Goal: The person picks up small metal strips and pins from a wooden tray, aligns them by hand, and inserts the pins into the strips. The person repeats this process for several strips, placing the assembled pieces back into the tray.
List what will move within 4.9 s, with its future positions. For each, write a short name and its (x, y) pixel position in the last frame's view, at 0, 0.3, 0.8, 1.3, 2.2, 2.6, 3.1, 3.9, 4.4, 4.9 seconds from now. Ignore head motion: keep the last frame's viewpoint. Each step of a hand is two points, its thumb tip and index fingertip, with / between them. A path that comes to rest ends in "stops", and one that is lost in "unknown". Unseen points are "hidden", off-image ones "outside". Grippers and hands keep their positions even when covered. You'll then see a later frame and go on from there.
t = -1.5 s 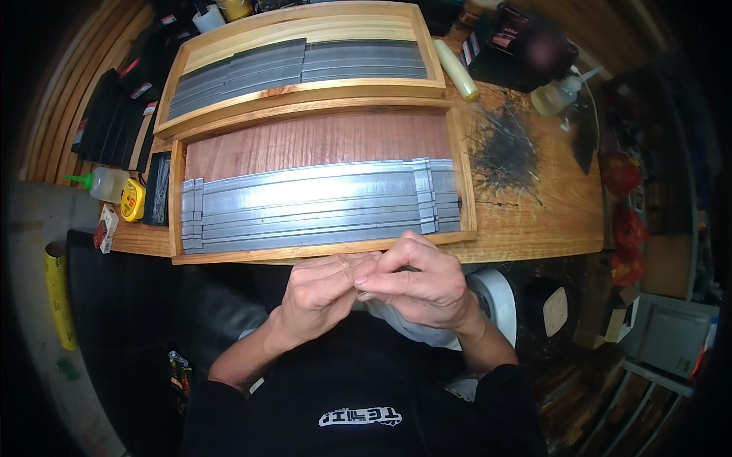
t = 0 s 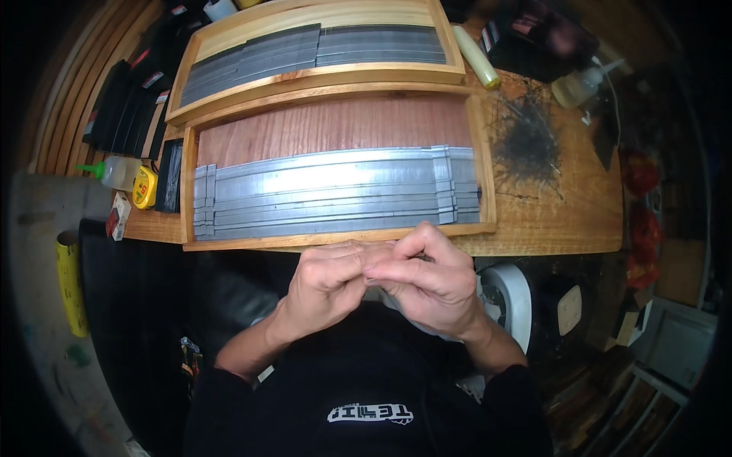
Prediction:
small stack of metal strips: hidden (378, 306) (368, 292) (361, 299) (364, 303) (363, 302) stops
left hand: (376, 272)/(397, 252) (385, 313)/(396, 297) (376, 285)/(384, 285) (371, 305)/(373, 292) stops
right hand: (372, 283)/(367, 270) (377, 309)/(377, 296) (368, 274)/(363, 277) (362, 298)/(357, 288) (367, 312)/(367, 301) (364, 308)/(363, 296) (363, 308)/(364, 297) (362, 306)/(368, 297) (367, 303)/(369, 290) (368, 303)/(372, 294)

